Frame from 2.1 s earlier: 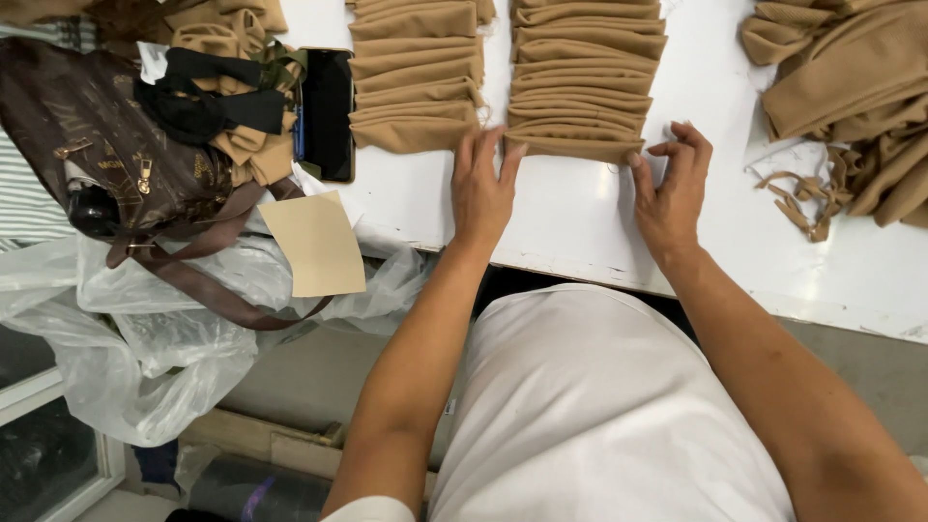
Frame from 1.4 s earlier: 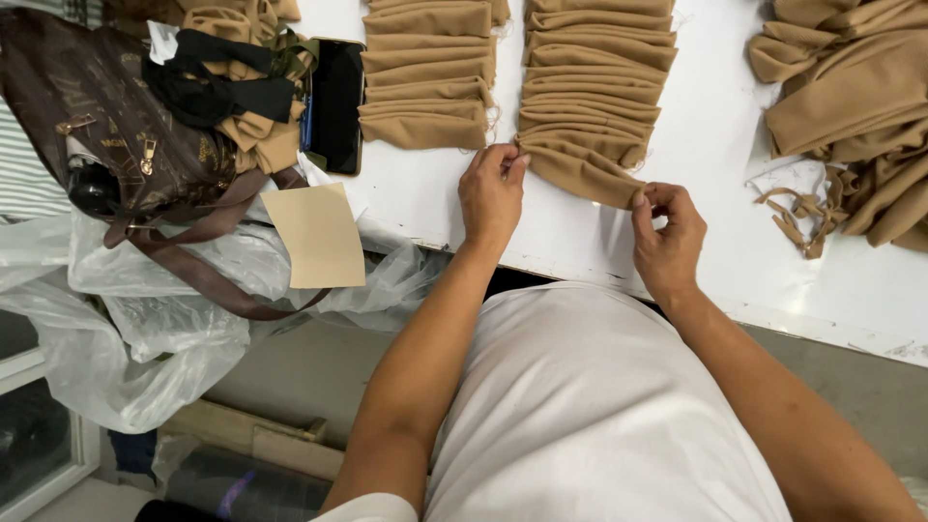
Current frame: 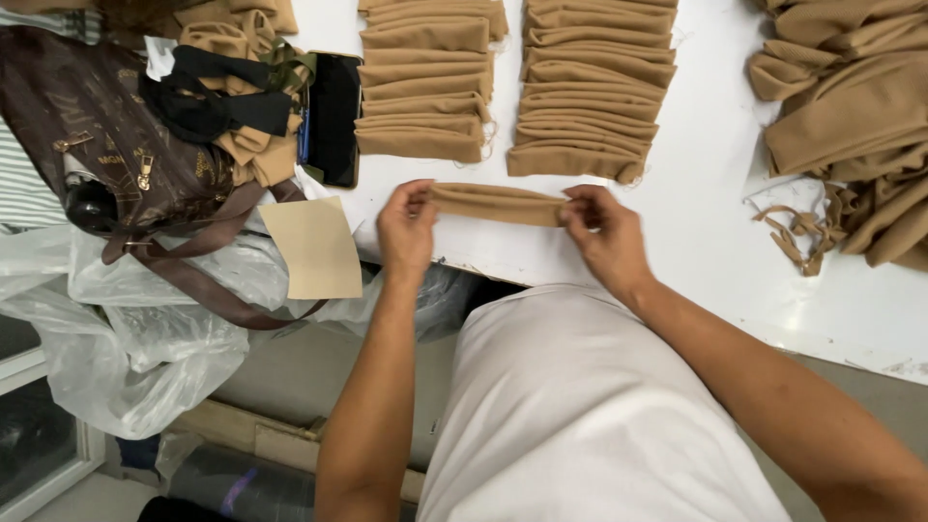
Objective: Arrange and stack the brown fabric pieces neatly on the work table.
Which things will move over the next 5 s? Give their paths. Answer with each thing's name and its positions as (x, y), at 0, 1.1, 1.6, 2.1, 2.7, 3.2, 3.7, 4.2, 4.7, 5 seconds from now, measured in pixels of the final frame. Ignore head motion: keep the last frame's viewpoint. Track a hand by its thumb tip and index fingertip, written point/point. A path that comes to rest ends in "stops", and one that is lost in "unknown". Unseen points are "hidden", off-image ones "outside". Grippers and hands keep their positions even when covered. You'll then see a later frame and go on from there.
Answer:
brown fabric cuff: (497, 203) (414, 132) (431, 148) stops
brown fabric cuff: hidden hidden outside outside (726, 13) (811, 273) (749, 291) (797, 289) (829, 321) (816, 328)
left hand: (432, 207)/(430, 182) (458, 153)/(452, 137) outside outside outside (706, 195)/(700, 213) (698, 252)/(690, 243) (758, 247)/(763, 243) (865, 344)/(856, 343) (733, 290)/(749, 298)
right hand: (564, 215)/(568, 193) (668, 182)/(687, 156) (667, 202)/(680, 187) (661, 208)/(672, 191) (694, 243)/(733, 195) (865, 303)/(855, 281) (810, 300)/(807, 296) (813, 318)/(829, 316) (793, 301)/(815, 292) (844, 336)/(863, 329)

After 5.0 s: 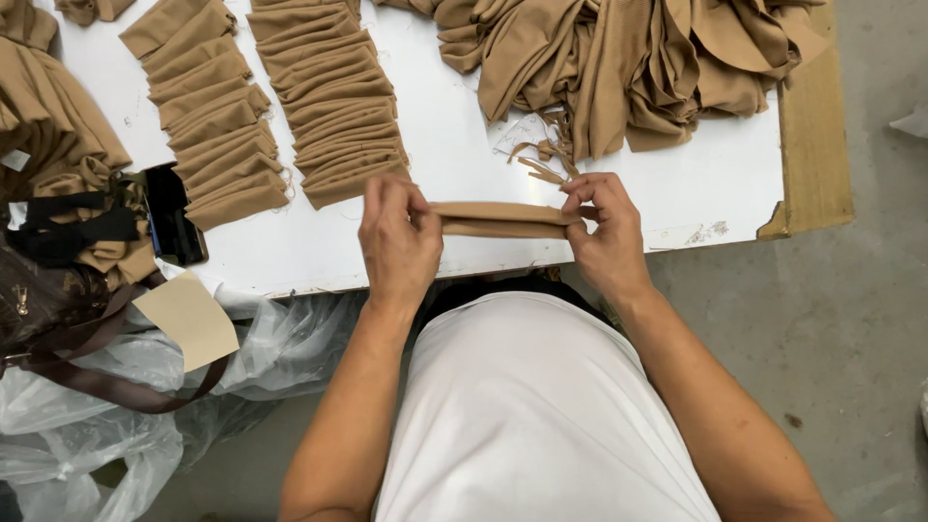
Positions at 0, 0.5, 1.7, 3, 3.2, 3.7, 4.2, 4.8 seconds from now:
brown fabric cuff: (502, 219) (531, 287) (519, 254) (470, 216) (498, 201) (513, 199) (492, 224) (494, 218)
left hand: (420, 213)/(416, 212) (486, 354)/(485, 325) (450, 195)/(483, 241) (392, 141)/(415, 176) (409, 162)/(428, 191) (426, 185)/(440, 205) (389, 189)/(414, 191) (390, 193)/(412, 214)
right hand: (573, 221)/(567, 208) (582, 241)/(576, 236) (593, 220)/(575, 215) (542, 259)/(536, 246) (605, 192)/(593, 201) (607, 177)/(595, 124) (589, 232)/(552, 178) (586, 212)/(562, 159)

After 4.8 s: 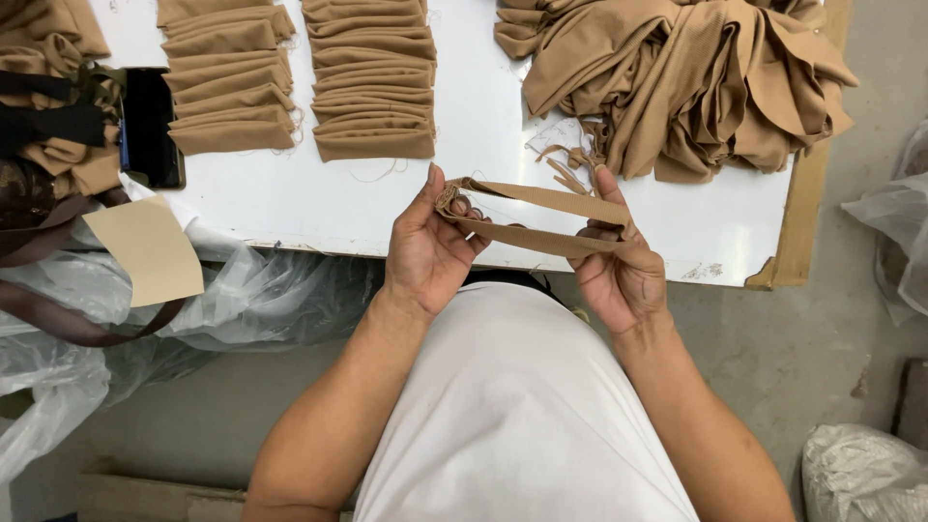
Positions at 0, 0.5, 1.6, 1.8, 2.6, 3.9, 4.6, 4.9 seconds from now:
brown fabric cuff: (534, 219) (461, 239) (373, 165) (377, 156) (366, 172) (368, 144) stops
left hand: (432, 168)/(449, 195) (398, 188)/(380, 210) (322, 163)/(316, 152) (333, 158)/(327, 148) (290, 168)/(301, 173) (317, 87)/(300, 58) outside outside
right hand: (620, 232)/(604, 174) (546, 257)/(537, 219) (425, 179)/(403, 147) (422, 161)/(408, 131) (428, 170)/(425, 180) (405, 156)/(403, 104) (403, 154)/(410, 95) (409, 148)/(420, 93)

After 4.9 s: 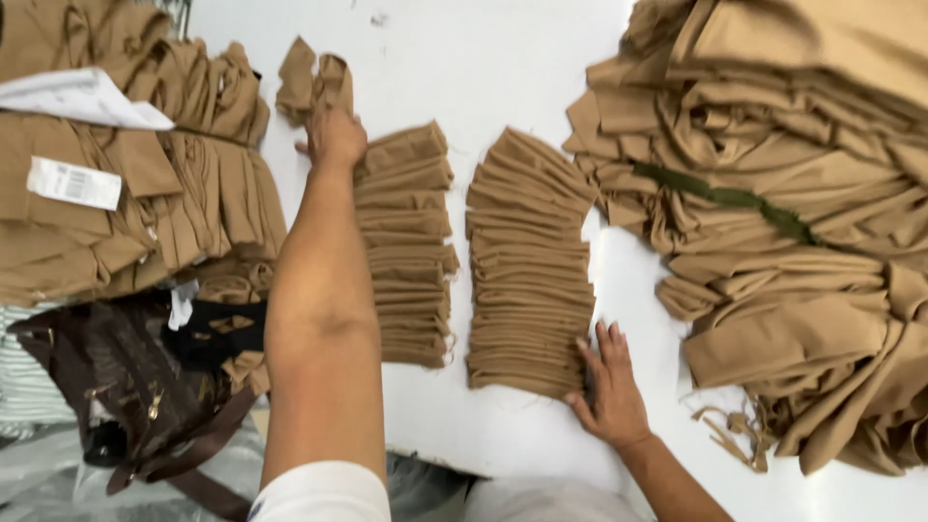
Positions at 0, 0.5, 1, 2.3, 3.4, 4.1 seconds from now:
brown fabric cuff: (334, 84) (356, 61) outside outside outside outside
left hand: (353, 116)/(342, 112) (271, 18)/outside (606, 402)/(610, 388) outside outside outside
right hand: (566, 395)/(582, 342) (573, 400)/(589, 349) (777, 481)/(724, 460) outside outside outside

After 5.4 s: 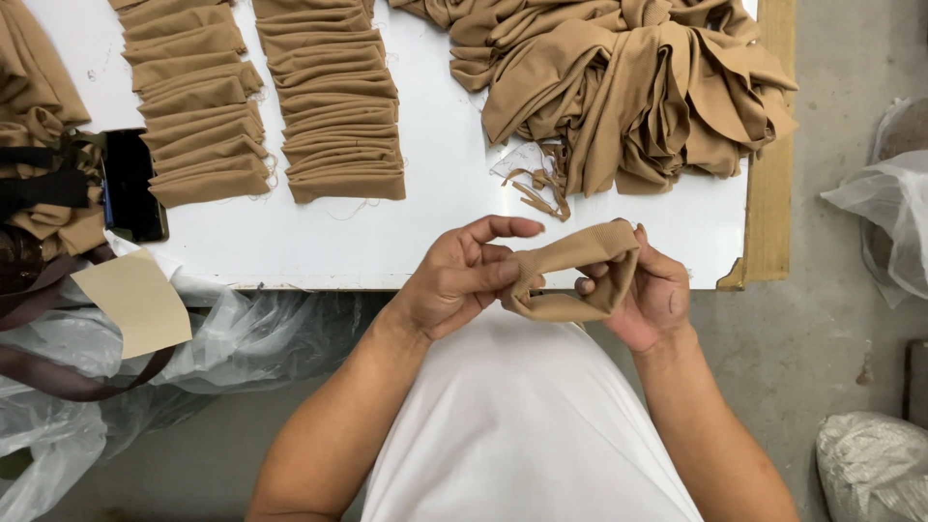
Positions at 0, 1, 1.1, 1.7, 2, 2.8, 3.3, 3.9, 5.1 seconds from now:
brown fabric cuff: (571, 271) (545, 259) (535, 268) (526, 248) (492, 262) (500, 250) (484, 254) (401, 252) (212, 205)
left hand: (519, 269)/(535, 231) (470, 240)/(488, 198) (455, 247)/(474, 206) (466, 273)/(461, 224) (449, 254)/(444, 247) (452, 254)/(456, 249) (433, 229)/(429, 233) (345, 249)/(341, 228) (262, 184)/(207, 156)
right hand: (637, 231)/(620, 249) (647, 239)/(622, 198) (625, 269)/(614, 219) (599, 254)/(598, 203) (535, 249)/(539, 240) (541, 242)/(546, 240) (532, 251)/(525, 248) (464, 249)/(466, 247) (400, 223)/(385, 214)

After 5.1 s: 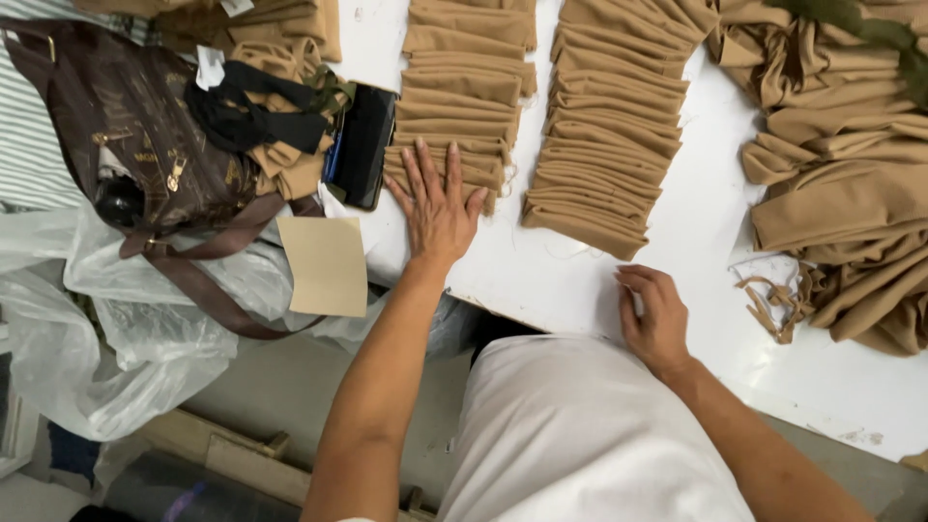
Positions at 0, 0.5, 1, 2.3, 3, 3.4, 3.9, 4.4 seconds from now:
brown fabric cuff: hidden hidden hidden outside (750, 284) (830, 428) (839, 489) outside
left hand: (485, 188)/(452, 146) (401, 138)/(401, 124) (566, 200)/(567, 195) outside (744, 228)/(743, 230) (840, 470)/(868, 395) (840, 426)/(850, 419) outside
right hand: (626, 288)/(619, 277) (661, 267)/(668, 264) (619, 259)/(619, 230) (647, 256)/(671, 224) (755, 355)/(840, 278) (822, 418)/(865, 390) (867, 517)/(834, 467) outside

